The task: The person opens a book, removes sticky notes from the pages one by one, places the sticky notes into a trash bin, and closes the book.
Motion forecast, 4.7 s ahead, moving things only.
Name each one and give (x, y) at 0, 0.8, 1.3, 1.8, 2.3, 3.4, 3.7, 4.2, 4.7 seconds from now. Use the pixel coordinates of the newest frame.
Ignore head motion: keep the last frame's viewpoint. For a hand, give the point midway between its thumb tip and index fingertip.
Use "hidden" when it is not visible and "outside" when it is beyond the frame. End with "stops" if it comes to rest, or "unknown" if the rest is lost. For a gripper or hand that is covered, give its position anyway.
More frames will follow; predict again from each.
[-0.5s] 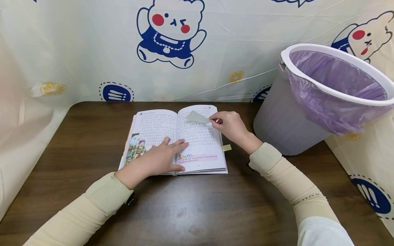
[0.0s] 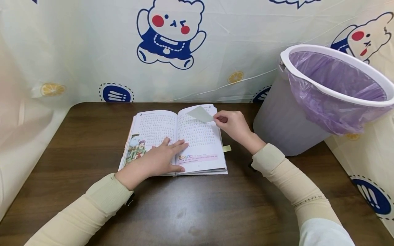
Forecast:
pale gray-green square sticky note: (201, 114) (209, 112) (224, 107) (235, 99) (246, 86) (336, 52) (341, 61) hidden hidden
right hand: (208, 119) (217, 117) (232, 113) (247, 105) (262, 92) (352, 65) (358, 71) (346, 80) (341, 75)

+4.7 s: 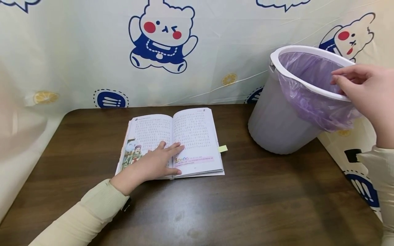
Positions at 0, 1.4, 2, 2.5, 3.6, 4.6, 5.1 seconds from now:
yellow sticky note strip: (223, 148) (223, 148) (223, 146) (219, 144) (206, 144) (204, 147) (206, 149)
left hand: (177, 160) (177, 159) (177, 159) (174, 158) (129, 136) (164, 145) (179, 159)
right hand: (328, 75) (246, 86) (218, 142) (212, 144) (204, 142) (203, 146) (206, 149)

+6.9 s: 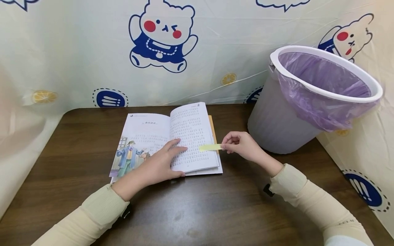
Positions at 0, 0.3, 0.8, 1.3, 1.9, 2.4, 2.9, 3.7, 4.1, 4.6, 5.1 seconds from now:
yellow sticky note strip: (211, 147) (215, 146) (221, 141) (244, 120) (299, 77) (322, 75) (320, 82) hidden hidden hidden hidden
left hand: (179, 161) (180, 161) (179, 161) (179, 160) (179, 160) (179, 160) (179, 161) (179, 160) (178, 160) (160, 156) (115, 157)
right hand: (217, 146) (220, 145) (226, 136) (254, 114) (315, 73) (337, 71) (331, 78) (314, 83) (249, 119) (225, 139) (211, 153)

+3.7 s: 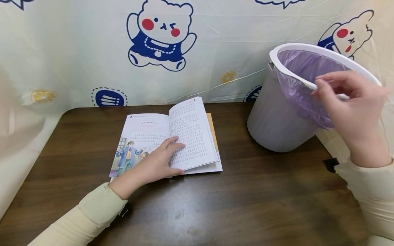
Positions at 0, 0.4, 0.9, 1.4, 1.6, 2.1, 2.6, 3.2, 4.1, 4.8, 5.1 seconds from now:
paperback book with orange and white cover: (168, 141) (168, 141) (168, 143) (168, 143) (167, 144) (158, 145) (142, 146) (144, 147) (153, 148) (199, 143) (221, 135)
left hand: (178, 159) (177, 159) (159, 155) (114, 157) (104, 148) (108, 142) (107, 133) (114, 149) (126, 154) (150, 149) (146, 142)
right hand: (314, 80) (248, 117) (224, 138) (210, 152) (201, 147) (180, 137) (155, 147) (160, 143) (165, 135) (207, 127) (228, 119)

